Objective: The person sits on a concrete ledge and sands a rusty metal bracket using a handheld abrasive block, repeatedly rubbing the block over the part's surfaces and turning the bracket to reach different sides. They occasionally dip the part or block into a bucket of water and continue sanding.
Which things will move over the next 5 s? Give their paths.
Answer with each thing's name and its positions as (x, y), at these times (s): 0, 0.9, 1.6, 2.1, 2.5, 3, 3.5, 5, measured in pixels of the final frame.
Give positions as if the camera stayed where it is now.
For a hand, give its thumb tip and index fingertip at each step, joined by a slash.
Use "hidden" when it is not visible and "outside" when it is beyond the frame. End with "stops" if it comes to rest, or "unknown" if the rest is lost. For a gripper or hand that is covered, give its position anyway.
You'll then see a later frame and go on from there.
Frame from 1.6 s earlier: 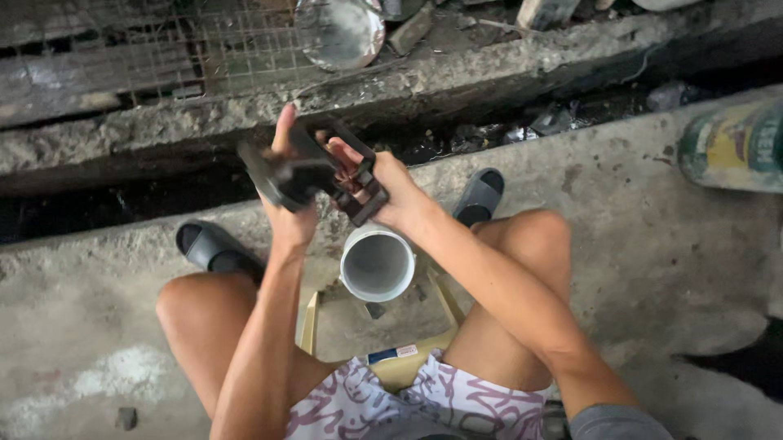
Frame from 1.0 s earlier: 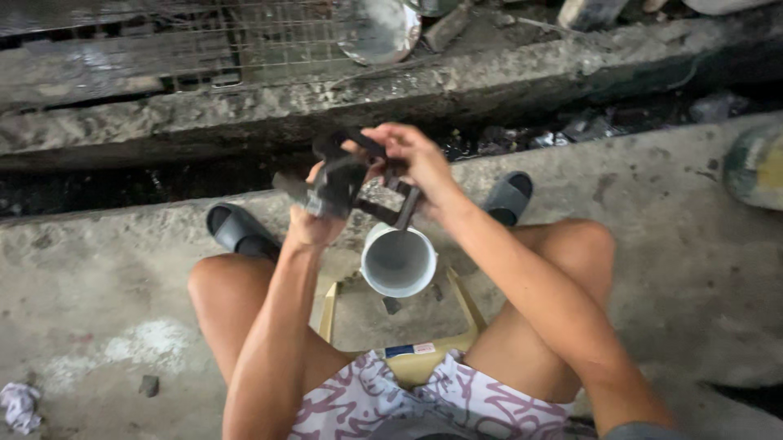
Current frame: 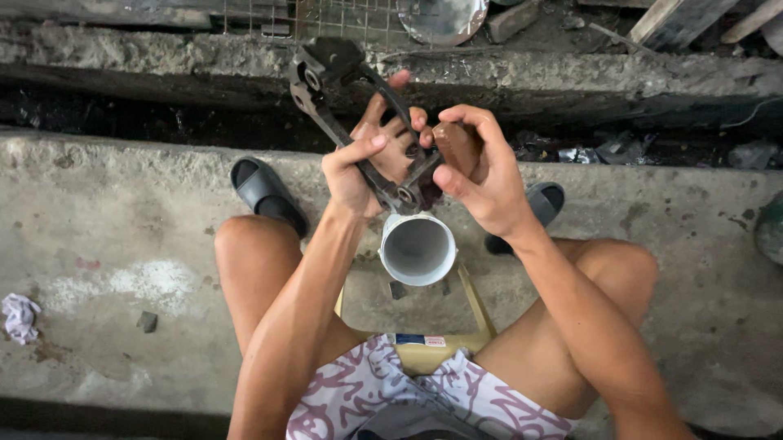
dark metal caliper bracket: (361, 126) (351, 134) (346, 153) (348, 164) (343, 166) (342, 172) (338, 164) (315, 203)
sandpaper-wrapped sanding block: (458, 147) (450, 160) (443, 181) (451, 190) (442, 212) (456, 189) (447, 182) (430, 262)
left hand: (377, 143)/(404, 74) (370, 163)/(385, 82) (365, 188)/(383, 103) (367, 200)/(388, 122) (362, 202)/(383, 122) (352, 213)/(382, 130) (354, 196)/(364, 119) (369, 233)/(344, 164)
right hand: (432, 174)/(442, 116) (440, 168)/(437, 149) (423, 187)/(426, 186) (429, 194)/(430, 192) (433, 203)/(431, 201) (444, 203)/(447, 180) (430, 198)/(434, 181) (415, 269)/(416, 239)

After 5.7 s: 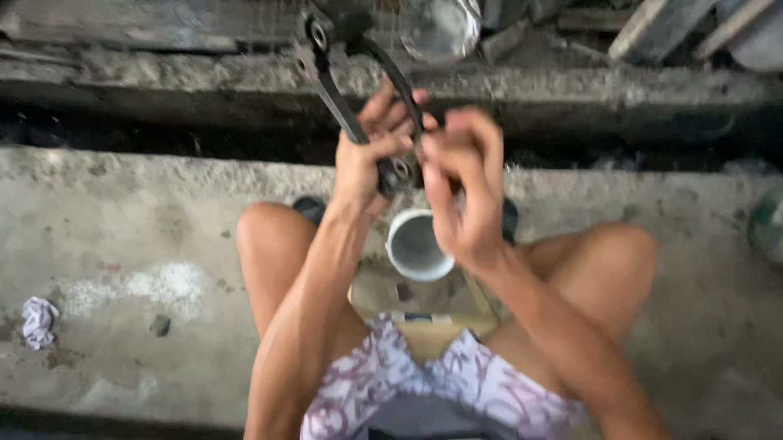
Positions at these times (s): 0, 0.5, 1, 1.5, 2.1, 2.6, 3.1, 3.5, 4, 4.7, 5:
dark metal caliper bracket: (361, 95) (364, 100) (362, 81) (377, 92) (370, 101) (366, 94) (371, 107) (368, 111) (375, 107) (369, 91) (370, 87)
sandpaper-wrapped sanding block: (448, 159) (453, 149) (454, 164) (476, 164) (457, 162) (454, 175) (456, 185) (462, 178) (453, 172) (452, 142) (439, 147)
left hand: (405, 145)/(399, 78) (406, 138)/(401, 82) (388, 125)/(393, 67) (401, 148)/(410, 74) (405, 155)/(395, 86) (397, 142)/(394, 86) (407, 156)/(397, 93) (396, 159)/(390, 94) (400, 157)/(407, 90) (409, 140)/(404, 91) (401, 129)/(396, 81)
right hand: (437, 152)/(434, 133) (433, 156)/(431, 137) (430, 174)/(461, 133) (452, 168)/(493, 122) (442, 156)/(456, 134) (440, 157)/(452, 136) (449, 165)/(459, 149) (450, 167)/(461, 148) (452, 150)/(464, 129) (442, 143)/(449, 129) (432, 131)/(446, 128)

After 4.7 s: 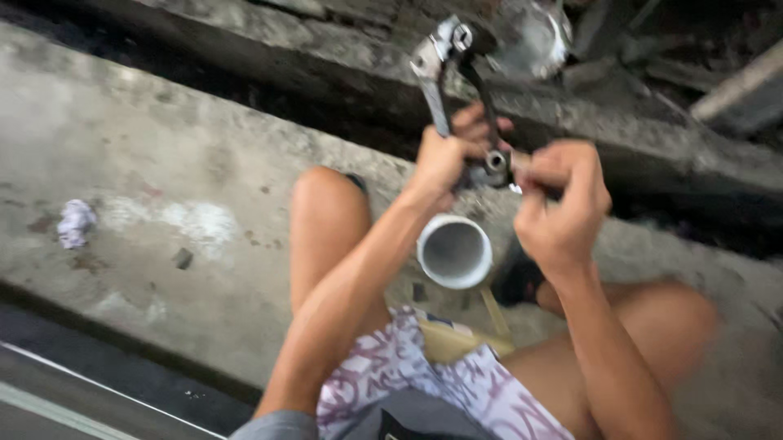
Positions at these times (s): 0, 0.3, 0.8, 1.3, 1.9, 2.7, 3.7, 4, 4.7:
dark metal caliper bracket: (461, 103) (462, 99) (472, 104) (481, 115) (482, 121) (486, 126) (491, 132) (490, 143) (495, 145)
sandpaper-wrapped sanding block: (538, 174) (525, 175) (532, 193) (543, 200) (552, 204) (546, 218) (545, 210) (541, 223) (540, 237)
left hand: (486, 157)/(492, 110) (480, 145)/(487, 99) (486, 163)/(498, 102) (496, 171)/(504, 114) (498, 170)/(505, 116) (497, 179)/(508, 123) (501, 184)/(519, 121) (495, 190)/(515, 121) (495, 193)/(522, 122)
right hand: (526, 172)/(542, 162) (522, 159)/(540, 160) (537, 178)/(541, 176) (543, 190)/(551, 191) (520, 201)/(553, 193) (518, 209)/(554, 201) (543, 200)/(560, 205) (552, 209)/(560, 203) (553, 223)/(564, 219)

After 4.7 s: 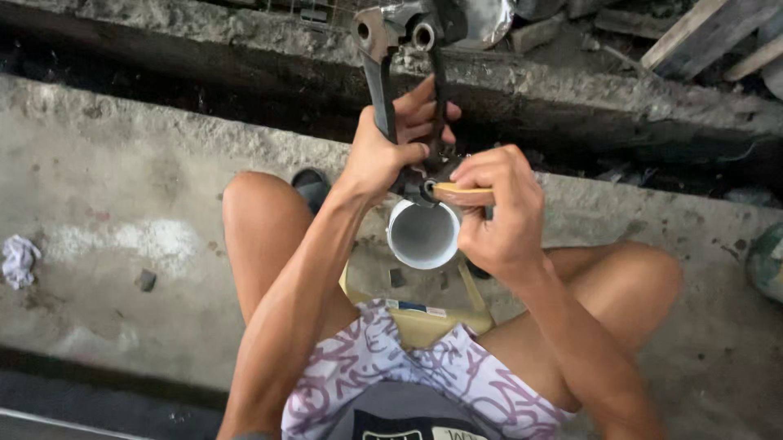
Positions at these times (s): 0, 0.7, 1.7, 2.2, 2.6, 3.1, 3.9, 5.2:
dark metal caliper bracket: (412, 103) (423, 116) (407, 106) (402, 100) (416, 102) (393, 102) (376, 92) (394, 101)
sandpaper-wrapped sanding block: (465, 194) (533, 149) (495, 169) (498, 159) (494, 161) (454, 170) (435, 146) (492, 132)
left hand: (423, 156)/(436, 73) (433, 179)/(463, 94) (426, 152)/(429, 81) (423, 149)/(422, 85) (425, 150)/(416, 80) (411, 112)/(391, 79) (403, 105)/(365, 76) (391, 69)/(408, 76)
right hand: (478, 178)/(484, 170) (494, 143)/(541, 123) (469, 164)/(494, 148) (477, 161)/(508, 135) (465, 162)/(500, 129) (436, 169)/(468, 136) (418, 151)/(442, 123) (467, 132)/(480, 113)

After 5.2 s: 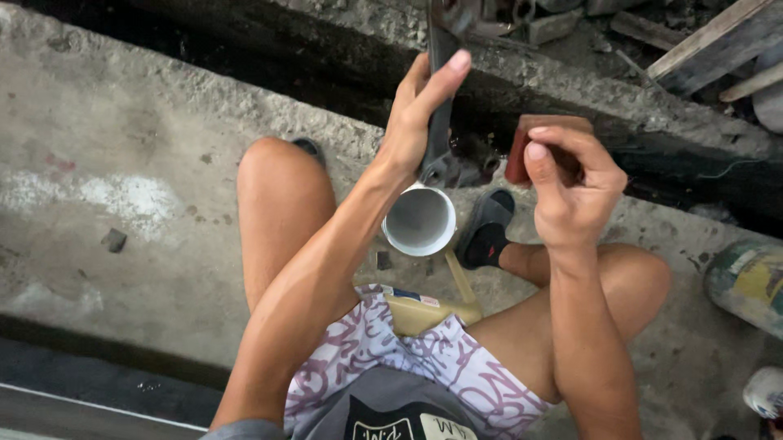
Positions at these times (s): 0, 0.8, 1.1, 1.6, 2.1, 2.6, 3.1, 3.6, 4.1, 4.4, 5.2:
dark metal caliper bracket: (448, 98) (472, 117) (477, 138) (475, 135) (477, 131) (468, 138) (454, 161) (448, 155) (448, 160) (446, 158) (460, 143)
sandpaper-wrapped sanding block: (548, 147) (509, 170) (521, 137) (514, 134) (496, 167) (503, 168) (490, 161) (476, 178) (474, 187) (480, 183) (546, 143)
left hand: (456, 66)/(462, 73) (482, 98)/(473, 87) (484, 93)/(486, 117) (485, 81)/(488, 100) (477, 90)/(472, 111) (490, 88)/(476, 59) (478, 90)/(485, 80) (475, 84)/(486, 74) (475, 85)/(489, 75) (469, 83)/(486, 71) (436, 77)/(441, 70)
right hand: (523, 143)/(538, 125) (496, 162)/(493, 149) (509, 145)/(515, 123) (498, 137)/(506, 117) (494, 154)/(494, 135) (478, 168)/(486, 154) (474, 159)/(477, 147) (458, 174)/(458, 159) (457, 183)/(458, 166) (460, 180)/(461, 165) (536, 134)/(546, 113)

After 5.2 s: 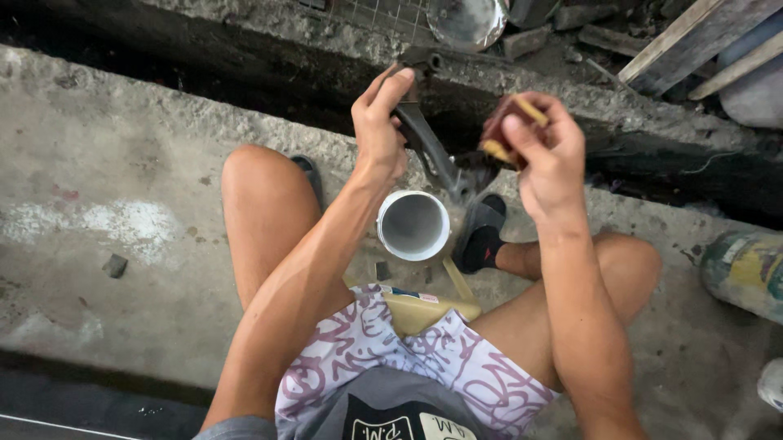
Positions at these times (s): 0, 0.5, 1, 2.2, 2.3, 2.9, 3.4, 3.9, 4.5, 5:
dark metal caliper bracket: (433, 137) (448, 164) (457, 177) (485, 96) (496, 97) (474, 101) (470, 72) (503, 71) (479, 76) (481, 91)
sandpaper-wrapped sanding block: (511, 128) (508, 144) (518, 140) hidden hidden hidden hidden (551, 104) (512, 78) (497, 82)
yellow plastic stool: (414, 307) (414, 307) (414, 307) (363, 332) (354, 333) (301, 322) hidden hidden hidden (249, 366)
left hand: (403, 75)/(409, 71) (419, 131)/(418, 132) (434, 157)/(435, 156) (459, 74)/(459, 74) (471, 71)/(472, 70) (452, 72)/(455, 70) (449, 54)/(449, 46) (482, 69)/(473, 49) (428, 64)/(391, 34) (266, 281)/(250, 294)
right hand: (500, 119)/(508, 100) (524, 129)/(518, 121) (513, 133)/(515, 125) (591, 252)/(588, 253) (578, 254)/(576, 254) (530, 283)/(529, 281) (546, 324)/(546, 322) (553, 135)/(557, 103) (500, 81)/(495, 76) (484, 81)/(484, 74)

